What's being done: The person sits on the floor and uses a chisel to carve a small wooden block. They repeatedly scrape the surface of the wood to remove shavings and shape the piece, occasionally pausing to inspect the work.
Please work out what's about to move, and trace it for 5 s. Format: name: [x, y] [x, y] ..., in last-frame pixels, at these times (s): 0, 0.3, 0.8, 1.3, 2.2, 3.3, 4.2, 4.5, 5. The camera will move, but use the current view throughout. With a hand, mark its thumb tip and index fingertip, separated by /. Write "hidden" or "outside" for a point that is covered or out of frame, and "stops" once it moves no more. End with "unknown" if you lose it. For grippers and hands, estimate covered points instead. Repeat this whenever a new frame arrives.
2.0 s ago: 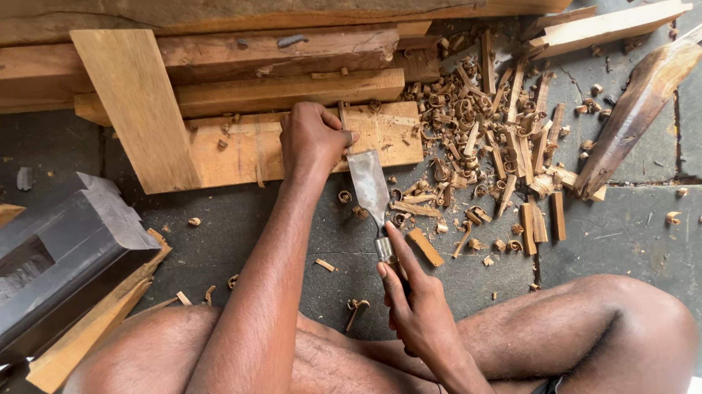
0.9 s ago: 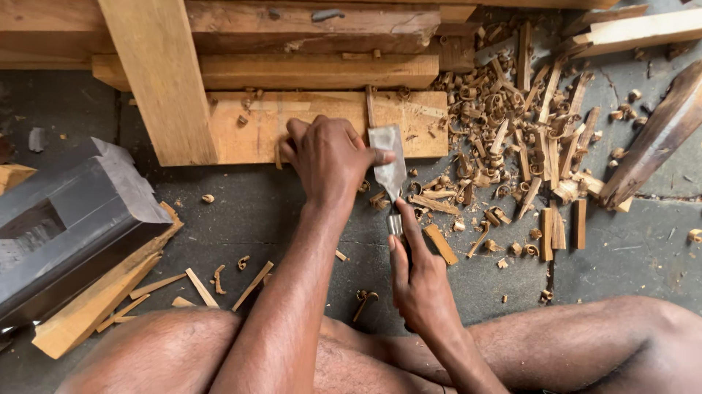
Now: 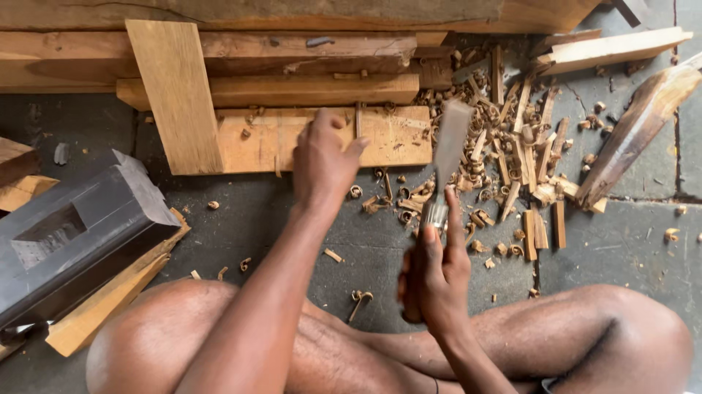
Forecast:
wide chisel with wooden handle: [434, 214] [422, 232] [410, 232] [399, 237] [387, 239] [437, 207] [409, 238] stops
thin wooden peg: [359, 123] [360, 116] [356, 130] [354, 130] [361, 132] [361, 132] [351, 134] [346, 134] [355, 130]
left hand: [366, 138]/[340, 126] [361, 131]/[349, 116] [356, 132]/[347, 125] [351, 127]/[348, 135] [379, 167]/[340, 130] [365, 118]/[335, 114] [346, 133]/[341, 128] [339, 128]/[341, 133] [348, 129]/[346, 123]
right hand: [428, 230]/[449, 192] [416, 253]/[431, 213] [405, 251]/[420, 207] [395, 257]/[408, 210] [382, 258]/[395, 214] [422, 219]/[445, 184] [404, 256]/[421, 217] [402, 256]/[418, 216] [398, 259]/[415, 212]

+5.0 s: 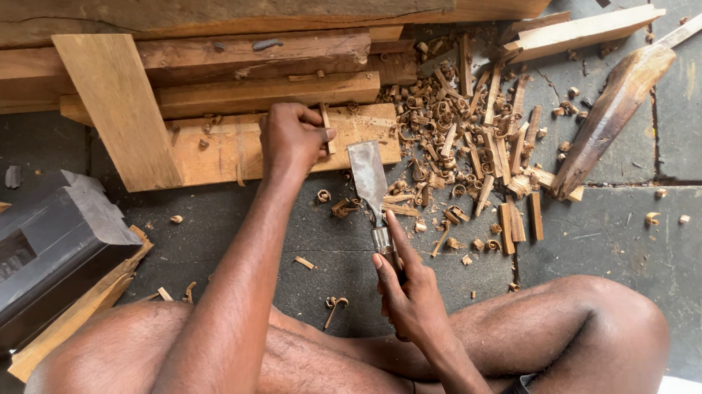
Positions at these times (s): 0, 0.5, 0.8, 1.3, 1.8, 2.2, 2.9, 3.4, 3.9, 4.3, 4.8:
wide chisel with wooden handle: [383, 239] [368, 241] [365, 240] [368, 244] [349, 185] [421, 225] [366, 239] [366, 241] [365, 241] [365, 230] [346, 191]
left hand: [322, 128]/[320, 123] [333, 131]/[325, 136] [333, 126]/[328, 135] [355, 182]/[292, 111] [341, 122]/[296, 111] [326, 108]/[288, 112] [301, 114]/[281, 115] [340, 127]/[317, 130] [363, 191]/[310, 123] [368, 174]/[306, 132] [352, 133]/[296, 114]
right hand: [375, 260]/[392, 211] [362, 262]/[376, 214] [359, 261]/[373, 214] [364, 257]/[376, 216] [338, 195]/[357, 154] [400, 239]/[408, 225] [359, 262]/[375, 208] [360, 261]/[374, 214] [362, 257]/[373, 215] [359, 242]/[371, 202] [343, 203]/[361, 165]

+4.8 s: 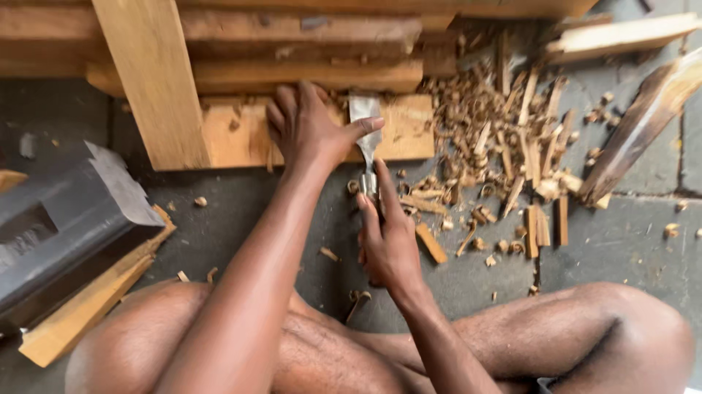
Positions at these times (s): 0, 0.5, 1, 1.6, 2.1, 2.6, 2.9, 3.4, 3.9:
wide chisel with wooden handle: [370, 184] [424, 231] [416, 226] [413, 229] [403, 230] [382, 239] [382, 228] [368, 173] [453, 231]
thin wooden peg: [360, 109] [356, 106] [356, 117] [347, 124] [350, 120] [353, 120] [358, 115] stops
left hand: [377, 124]/[319, 99] [370, 115]/[355, 109] [351, 102]/[336, 104] [306, 162]/[311, 153] [345, 117]/[341, 109] [365, 132]/[338, 99] [382, 169]/[314, 93] [370, 107]/[315, 92] [345, 118]/[366, 110]
right hand: [367, 197]/[386, 157] [416, 247]/[439, 203] [409, 246]/[428, 205] [404, 250]/[423, 206] [395, 252]/[411, 202] [377, 257]/[389, 210] [378, 248]/[391, 203] [359, 194]/[378, 157] [445, 245]/[463, 205]

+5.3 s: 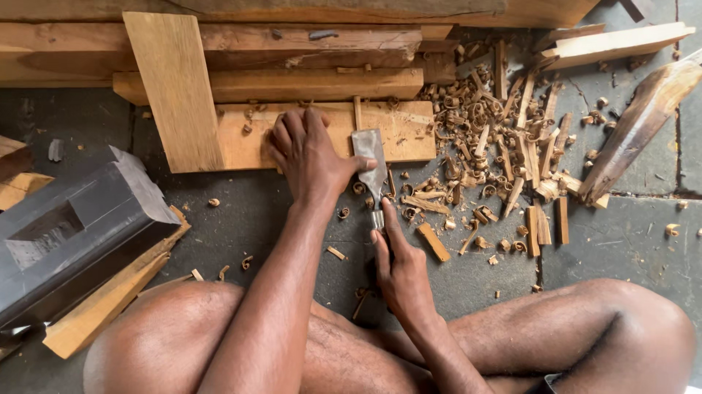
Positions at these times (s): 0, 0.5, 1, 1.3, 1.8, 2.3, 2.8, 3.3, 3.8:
wide chisel with wooden handle: [378, 219] [372, 188] [414, 204] [447, 231] [402, 221] [377, 217] [376, 216] [375, 197] [423, 192]
left hand: [375, 168]/[321, 125] [365, 124]/[335, 132] [346, 160]/[331, 148] [363, 123]/[344, 115] [347, 118]/[339, 108] [342, 112]/[337, 120] [358, 129]/[327, 107] [363, 131]/[323, 112] [357, 103]/[333, 99]
right hand: [375, 237]/[389, 199] [364, 199]/[379, 165] [391, 221]/[401, 199] [422, 252]/[425, 233] [392, 258]/[409, 222] [373, 247]/[394, 205] [374, 243]/[392, 204] [372, 227]/[393, 187] [410, 218]/[431, 185]

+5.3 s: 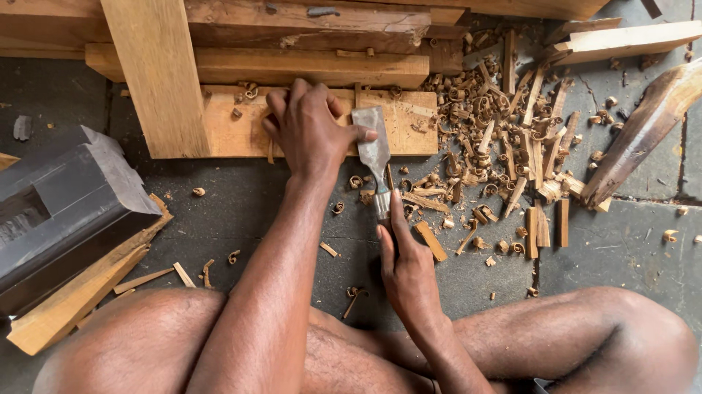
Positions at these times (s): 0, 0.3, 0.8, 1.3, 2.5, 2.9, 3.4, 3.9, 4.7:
wide chisel with wooden handle: [383, 205] [374, 185] [409, 212] [401, 220] [384, 231] [381, 208] [357, 171] [404, 223] [399, 218]
thin wooden peg: [358, 98] [358, 98] [358, 98] [362, 118] [357, 109] [357, 109] [340, 100] [324, 93] hidden
left hand: [374, 130]/[335, 113] [370, 111]/[338, 116] [367, 113]/[344, 102] [351, 104]/[343, 109] [372, 165]/[330, 95] [374, 134]/[329, 109] [344, 94]/[309, 76] [327, 100]/[324, 84] [283, 270]/[282, 248]
right hand: [379, 227]/[398, 186] [370, 211]/[394, 169] [403, 242]/[425, 199] [390, 253]/[411, 211] [383, 259]/[398, 217] [381, 237]/[396, 196] [351, 195]/[379, 157] [398, 250]/[415, 208] [514, 192]/[522, 159]

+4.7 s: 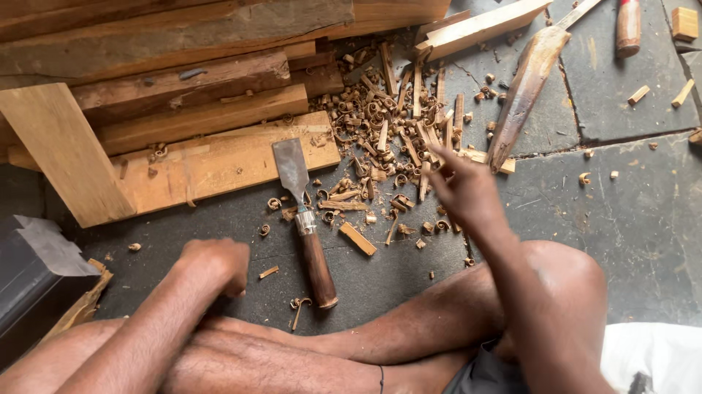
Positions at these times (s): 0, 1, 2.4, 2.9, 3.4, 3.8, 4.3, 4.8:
wide chisel with wooden handle: [305, 222] [305, 222] [305, 222] [305, 222] [305, 222] [312, 229] [308, 237] [299, 243]
flat pale wooden stick: hidden [437, 142] [368, 183] [371, 191] [260, 141] [265, 140] [270, 140] [276, 140]
left hand: [234, 295]/[233, 275] [333, 177]/[326, 171] [345, 190]/[344, 179] [364, 195]/[359, 183] [276, 151]/[265, 153] [274, 148]/[256, 142] [278, 146]/[264, 137] [285, 145]/[267, 138]
right hand: [425, 179]/[428, 150] [458, 159]/[459, 162] [386, 190]/[389, 176] [372, 204]/[383, 183] [314, 278]/[341, 231] [330, 277]/[343, 246] [326, 280]/[342, 218] [314, 285]/[333, 230]

